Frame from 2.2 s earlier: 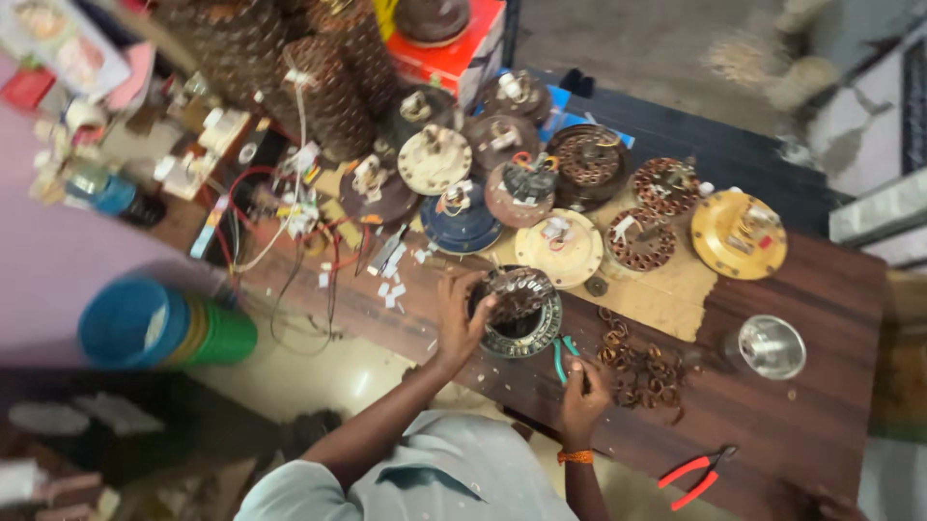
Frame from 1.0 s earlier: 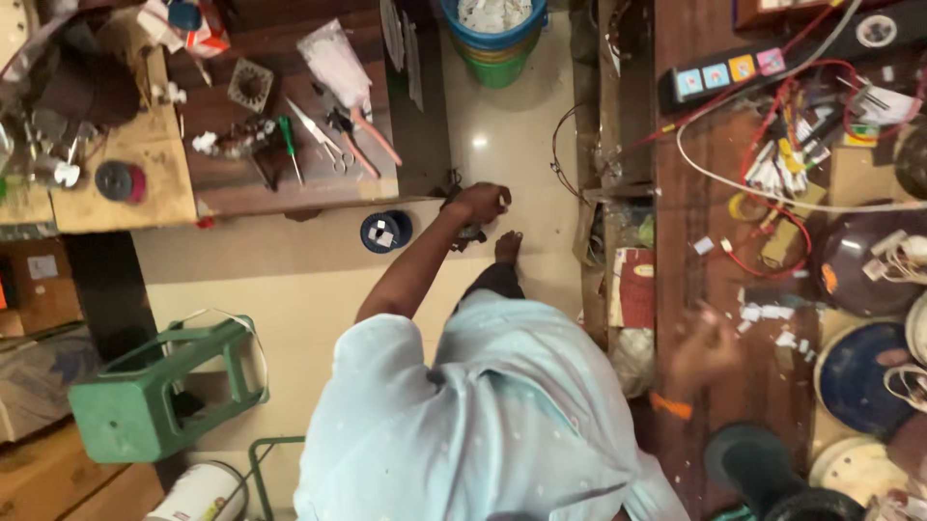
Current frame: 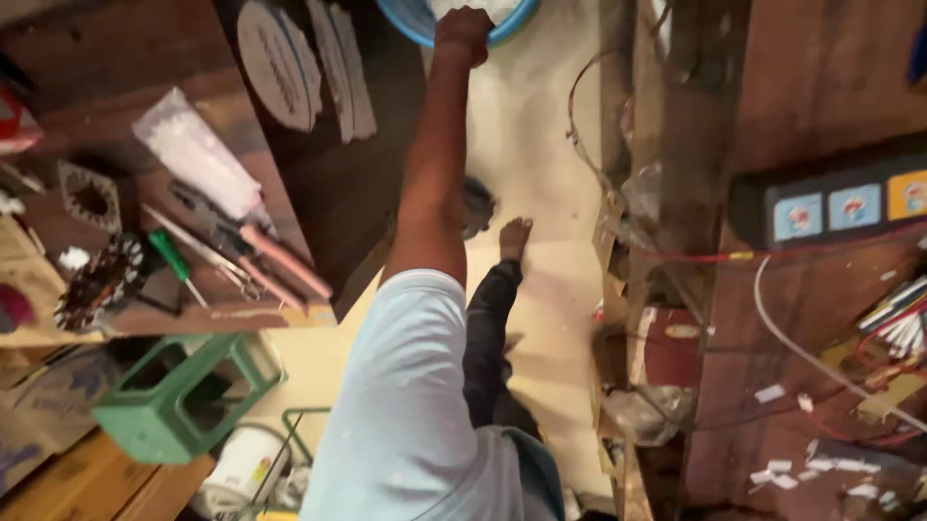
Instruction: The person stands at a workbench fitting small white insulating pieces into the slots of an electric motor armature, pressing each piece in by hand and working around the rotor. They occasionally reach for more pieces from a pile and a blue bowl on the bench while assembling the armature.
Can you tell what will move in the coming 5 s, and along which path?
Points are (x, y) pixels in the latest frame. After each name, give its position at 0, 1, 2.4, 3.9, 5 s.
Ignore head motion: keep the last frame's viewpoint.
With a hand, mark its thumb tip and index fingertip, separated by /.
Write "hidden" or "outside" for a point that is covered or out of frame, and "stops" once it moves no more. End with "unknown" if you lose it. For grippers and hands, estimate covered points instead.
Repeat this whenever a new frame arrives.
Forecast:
blue bucket of white pieces: (458, 12) (458, 282) (353, 457) (518, 314) (518, 314)
stack of blue, yellow and green buckets: hidden (530, 246) (535, 313) stops
left hand: (479, 46)/(494, 37) (464, 344)/(489, 324) (386, 514)/(397, 484) (569, 246)/(554, 238) (635, 456)/(628, 423)

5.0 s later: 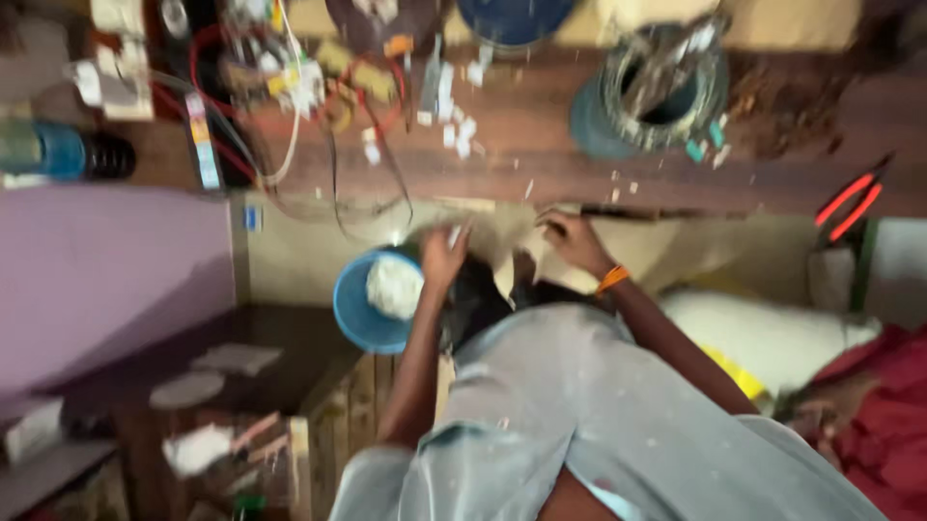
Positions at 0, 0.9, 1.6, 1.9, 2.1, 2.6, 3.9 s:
small white insulating piece: hidden (544, 128) (536, 221) (536, 231) (543, 215) (635, 131) (648, 84)
left hand: (469, 223)/(458, 223) (481, 170)/(478, 160) (506, 241)/(507, 227) (535, 243)/(535, 224) (547, 218)/(534, 214) (585, 132)/(592, 119) (623, 111)/(632, 52)
right hand: (544, 233)/(539, 224) (548, 173)/(557, 153) (544, 216)/(542, 208) (542, 223)/(537, 219) (554, 220)/(551, 210) (633, 141)/(634, 142) (651, 86)/(662, 85)

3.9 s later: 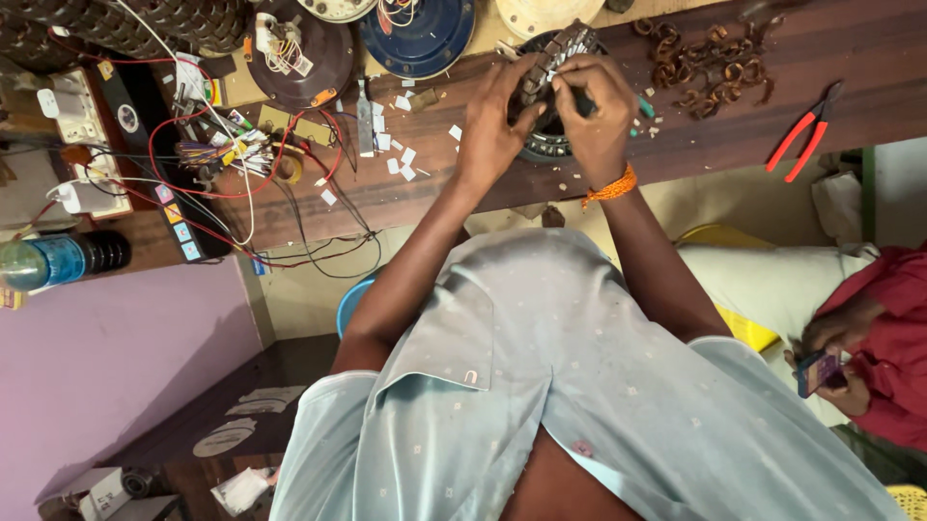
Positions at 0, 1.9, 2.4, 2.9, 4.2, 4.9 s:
small white insulating piece: hidden (478, 179) hidden hidden (496, 147) (516, 156)
right hand: (558, 78)/(566, 77) (490, 198)/(481, 164) (479, 202)/(467, 171) (441, 192)/(431, 193) (506, 146)/(499, 147) (524, 164)/(524, 150)

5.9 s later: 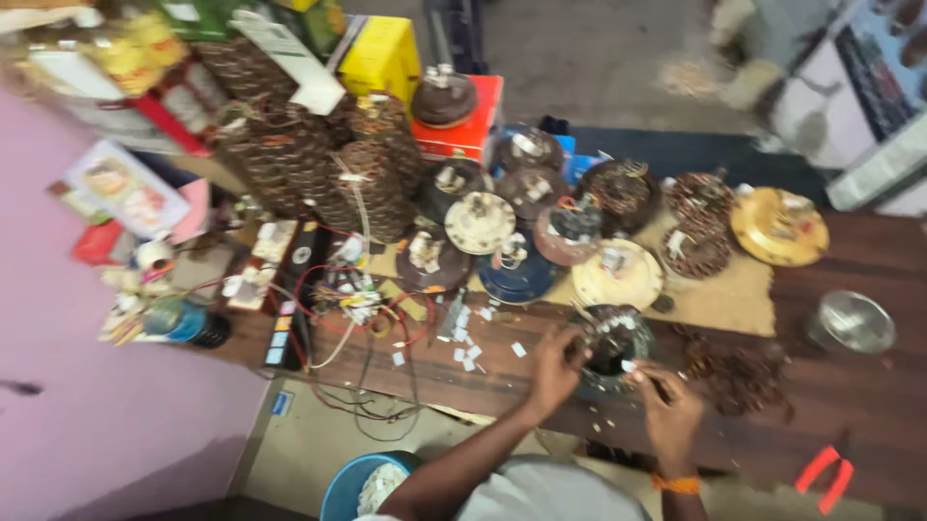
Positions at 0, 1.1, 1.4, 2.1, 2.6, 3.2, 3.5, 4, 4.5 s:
small white insulating piece: (629, 366) (607, 337) (605, 338) hidden hidden hidden hidden hidden hidden
small white insulating piece: (519, 349) (519, 349) (519, 349) (519, 349) (519, 349) (525, 381) (525, 384) (545, 432) (561, 416)
left hand: (588, 351)/(583, 325) (590, 351)/(590, 323) (587, 352)/(587, 321) (516, 380)/(515, 361) (485, 386)/(479, 360) (525, 385)/(528, 367) (520, 374)/(523, 357) (541, 426)/(553, 395) (551, 428)/(557, 411)
right hand: (638, 374)/(637, 369) (609, 346)/(619, 336) (611, 348)/(618, 342) (614, 403)/(616, 396) (598, 427)/(598, 420) (607, 442)/(605, 437) (587, 428)/(586, 423) (546, 429)/(543, 420) (562, 415)/(557, 409)

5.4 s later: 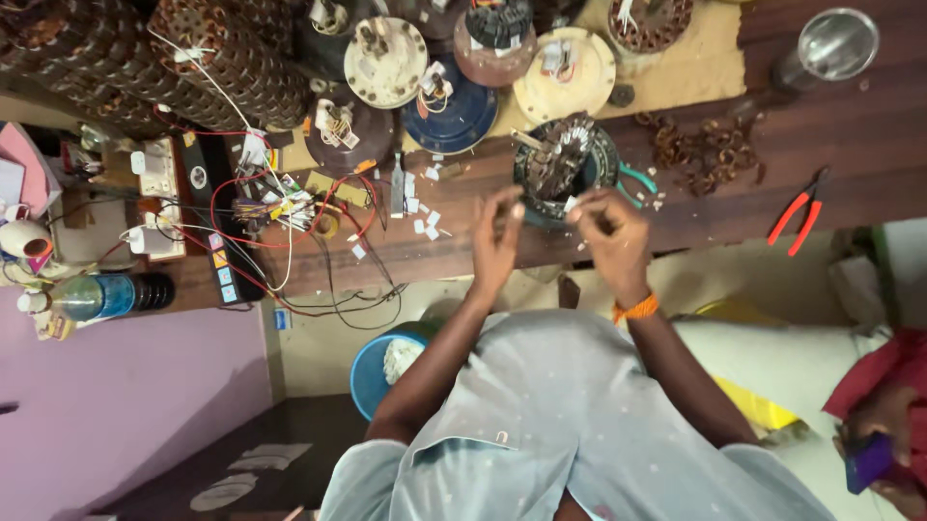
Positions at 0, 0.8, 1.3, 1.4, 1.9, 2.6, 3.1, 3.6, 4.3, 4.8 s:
small white insulating piece: (571, 204) (559, 162) (560, 152) (559, 152) (559, 152) hidden hidden hidden hidden hidden
left hand: (522, 213)/(519, 194) (549, 181)/(542, 138) (543, 194)/(537, 146) (546, 193)/(538, 147) (551, 191)/(540, 148) (449, 178)/(446, 167) (469, 193)/(476, 179) (428, 236)/(429, 227) (430, 221)/(421, 211) (474, 278)/(438, 240)
right hand: (576, 213)/(574, 215) (568, 158)/(573, 156) (571, 160)/(577, 147) (569, 160)/(574, 150) (567, 160)/(575, 150) (612, 204)/(614, 197) (635, 224)/(636, 219) (622, 231)/(622, 227) (634, 242)/(634, 238) (631, 238)/(632, 234)

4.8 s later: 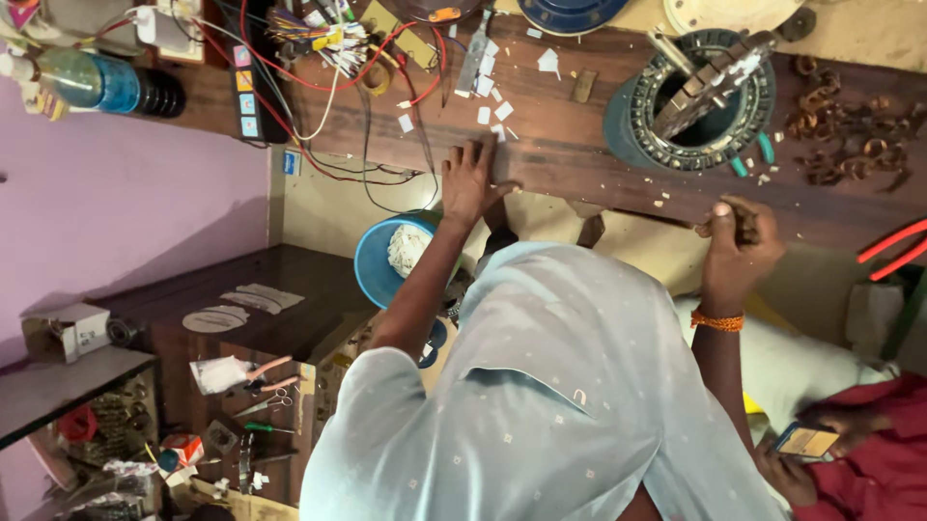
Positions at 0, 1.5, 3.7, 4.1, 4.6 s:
left hand: (517, 189)/(492, 133) (516, 129)/(513, 115) (503, 230)/(511, 216) (504, 275)/(499, 271) (459, 314)/(458, 308)
right hand: (722, 207)/(725, 202) outside (898, 193)/(879, 200) (634, 234)/(630, 231) (597, 191)/(594, 191)

